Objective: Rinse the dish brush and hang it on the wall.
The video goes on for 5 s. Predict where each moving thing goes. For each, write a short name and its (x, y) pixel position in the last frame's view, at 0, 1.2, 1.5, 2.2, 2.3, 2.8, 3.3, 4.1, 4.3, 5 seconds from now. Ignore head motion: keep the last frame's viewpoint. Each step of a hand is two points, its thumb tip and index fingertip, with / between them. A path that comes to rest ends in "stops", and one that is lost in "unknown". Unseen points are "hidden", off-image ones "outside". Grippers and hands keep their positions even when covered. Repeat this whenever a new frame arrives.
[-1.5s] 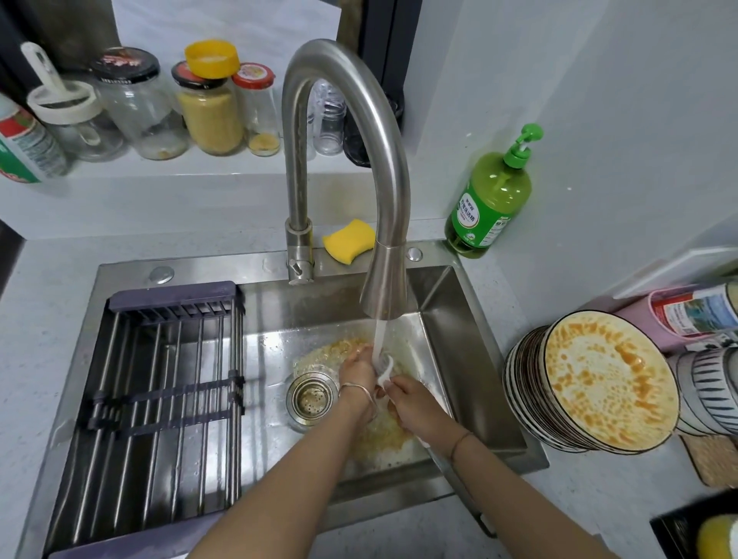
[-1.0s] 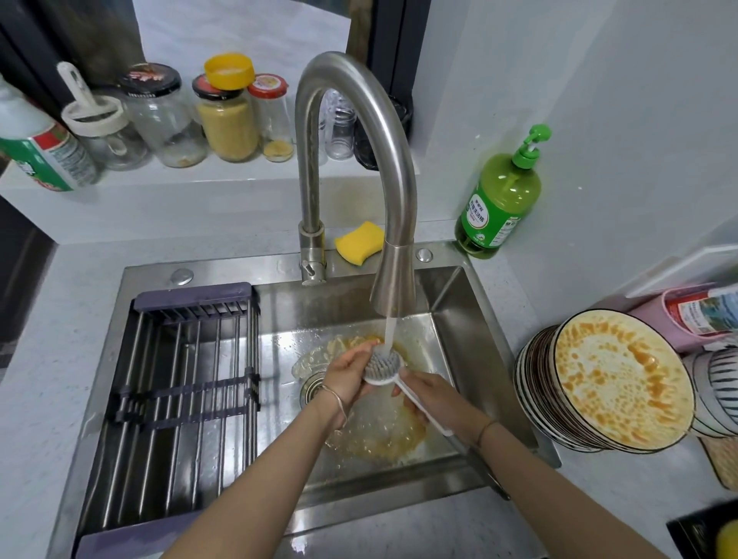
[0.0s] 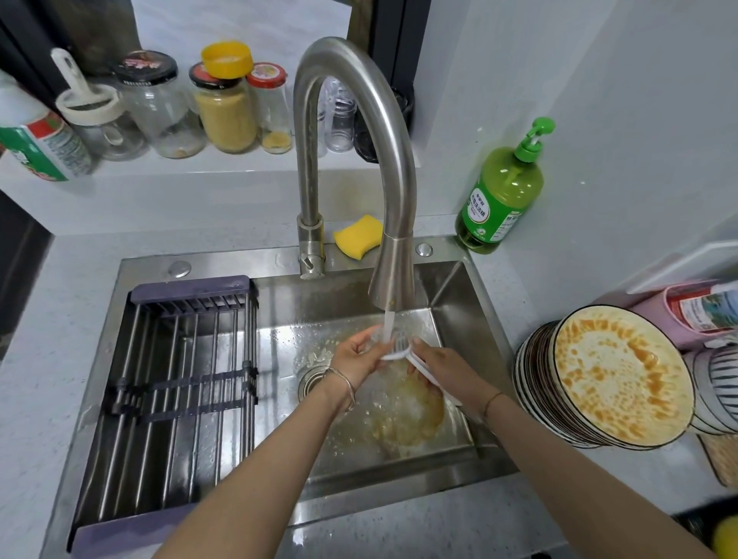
white dish brush with grey handle: (441, 388) (430, 382) (429, 376) (437, 367) (434, 365) (389, 350) (464, 350) outside outside outside
left hand: (395, 343)/(392, 330) (372, 347)/(382, 341) (375, 341)/(384, 338) (367, 330)/(386, 345) (354, 332)/(373, 346) (318, 337)/(327, 348) (444, 368)/(445, 352) outside outside unknown
right hand: (413, 335)/(407, 376) (406, 382)/(414, 395) (407, 380)/(405, 380) (418, 376)/(414, 368) (421, 379)/(420, 369) (410, 364)/(421, 362) (494, 366)/(502, 351) outside unknown

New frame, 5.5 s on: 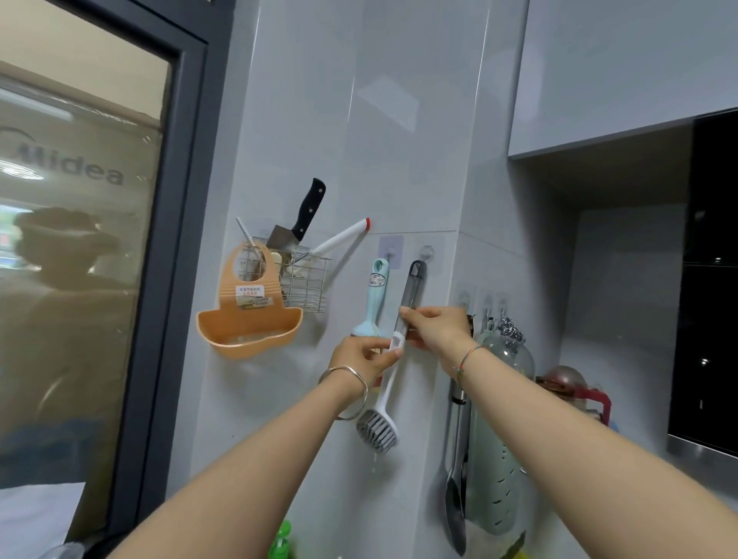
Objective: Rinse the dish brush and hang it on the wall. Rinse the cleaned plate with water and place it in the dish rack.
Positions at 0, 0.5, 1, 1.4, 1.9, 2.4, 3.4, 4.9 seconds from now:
white dish brush with grey handle: (395, 352) (387, 432) (387, 432) (387, 432) (387, 432) (387, 432) hidden hidden
left hand: (400, 350)/(395, 347) (393, 413)/(382, 402) outside outside outside outside outside outside
right hand: (395, 308)/(401, 319) (424, 403)/(425, 399) outside outside outside outside outside outside

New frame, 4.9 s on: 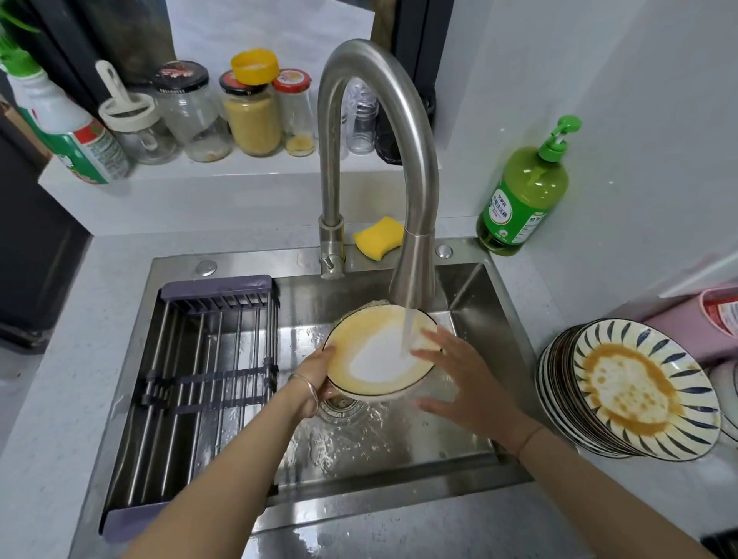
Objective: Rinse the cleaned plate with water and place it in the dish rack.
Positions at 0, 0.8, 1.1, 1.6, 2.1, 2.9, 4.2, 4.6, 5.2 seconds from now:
white plate with black rim: (381, 352) (382, 377) (382, 397) (385, 377) (394, 385) (393, 377) (400, 381) (387, 366) (381, 369)
left hand: (337, 345)/(343, 351) (345, 357)/(353, 372) (353, 372)/(340, 387) (358, 364)/(346, 365) (362, 369)/(358, 380) (347, 366)/(368, 386) (348, 362)/(361, 366) (338, 352)/(351, 361) (326, 346)/(340, 344)
right hand: (411, 396)/(410, 348) (412, 353)/(400, 351) (417, 369)/(405, 368) (428, 358)/(415, 356) (437, 355)/(423, 353) (444, 344)/(420, 348) (444, 381)/(437, 371) (433, 355)/(422, 354) (411, 387)/(426, 354)

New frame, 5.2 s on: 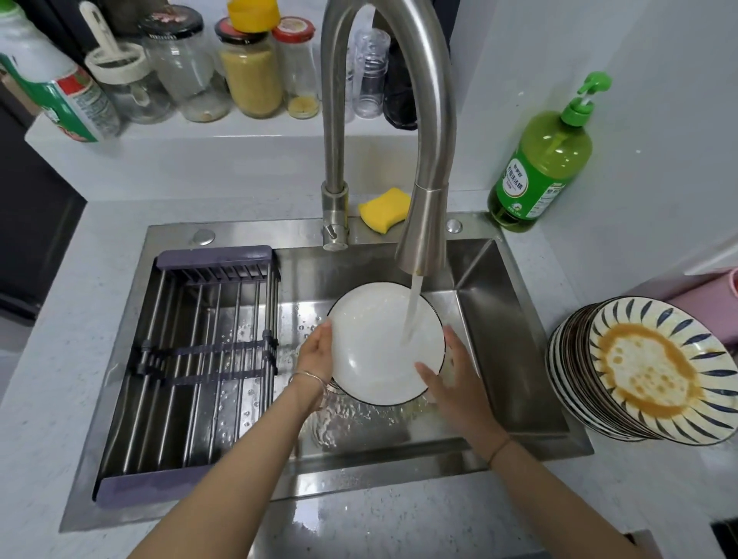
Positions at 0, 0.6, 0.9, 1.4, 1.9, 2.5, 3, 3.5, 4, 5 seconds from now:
white plate with black rim: (384, 343) (392, 336) (390, 342) (396, 370) (344, 344) (201, 300) (175, 311) (177, 314) (164, 310) (159, 314)
left hand: (328, 319)/(342, 318) (347, 303)/(361, 320) (353, 311)/(361, 335) (366, 347)/(358, 349) (304, 329)/(317, 338) (137, 355)/(133, 334) (151, 364)/(130, 317) (142, 363)/(118, 332) (169, 340)/(152, 323) (620, 351)/(584, 355)
right hand: (416, 363)/(432, 330) (397, 333)/(397, 338) (429, 320)/(411, 313) (444, 364)/(433, 358) (370, 322)/(359, 322) (158, 263)/(168, 267) (117, 275)/(124, 272) (132, 282)/(147, 287) (224, 307)/(234, 311) (720, 394)/outside

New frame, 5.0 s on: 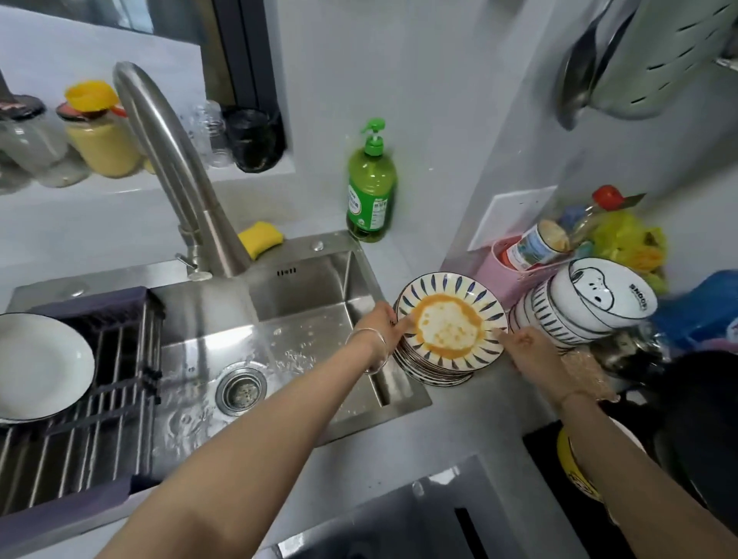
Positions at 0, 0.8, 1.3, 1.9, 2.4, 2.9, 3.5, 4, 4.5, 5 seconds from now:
plate with blue petal pattern: (451, 322) (383, 309) (258, 338) (251, 375) (277, 349) (252, 351) (256, 346) (270, 362) (284, 371) (248, 359)
left hand: (416, 313)/(396, 322) (326, 299)/(330, 319) (192, 315)/(214, 320) (180, 358)/(212, 364) (235, 334)/(237, 337) (205, 340)/(206, 338) (203, 321)/(241, 346) (225, 354)/(247, 369) (259, 365)/(242, 366) (212, 348)/(209, 356)
right hand: (492, 331)/(509, 348) (425, 299)/(424, 307) (294, 298)/(287, 306) (291, 346)/(280, 343) (315, 323)/(301, 324) (285, 321)/(278, 320) (254, 364)/(252, 361) (290, 337)/(281, 340) (320, 350)/(315, 350) (286, 324)/(269, 332)

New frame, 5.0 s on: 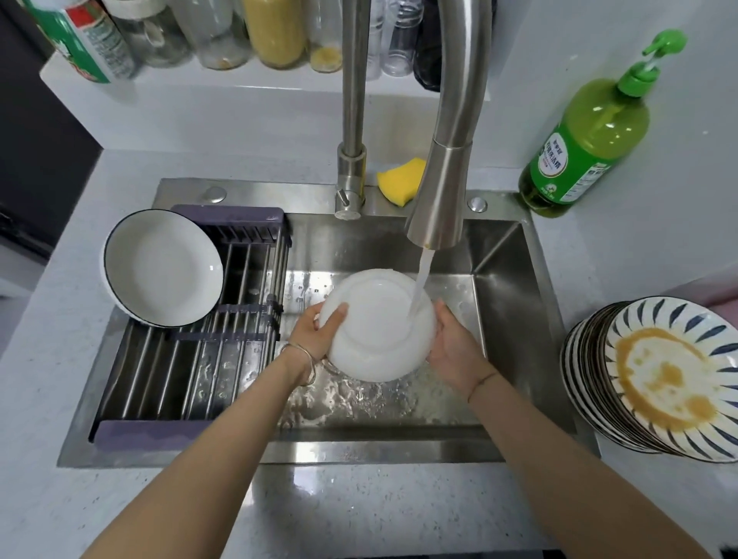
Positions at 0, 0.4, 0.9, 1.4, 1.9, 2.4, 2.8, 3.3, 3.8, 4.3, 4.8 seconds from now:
plate with blue petal pattern: (377, 325) (418, 331) (411, 345) (410, 333) (403, 333) (422, 343) (402, 322) (405, 325) (409, 321) (391, 355) (368, 323)
left hand: (346, 304)/(335, 307) (389, 321)/(375, 326) (352, 326)/(374, 339) (360, 329)/(374, 322) (355, 278)/(372, 283) (361, 320)/(383, 331) (347, 292)/(360, 295) (352, 297)/(372, 321) (353, 307)/(375, 325) (366, 333)/(356, 327) (324, 298)/(344, 311)
right hand: (433, 299)/(408, 302) (464, 296)/(445, 302) (462, 314)/(446, 315) (462, 308)/(448, 308) (458, 329)/(437, 323) (475, 329)/(457, 336) (456, 319)/(440, 315) (425, 378)/(422, 352) (443, 316)/(426, 314) (436, 355)/(424, 346) (412, 305)/(396, 299)

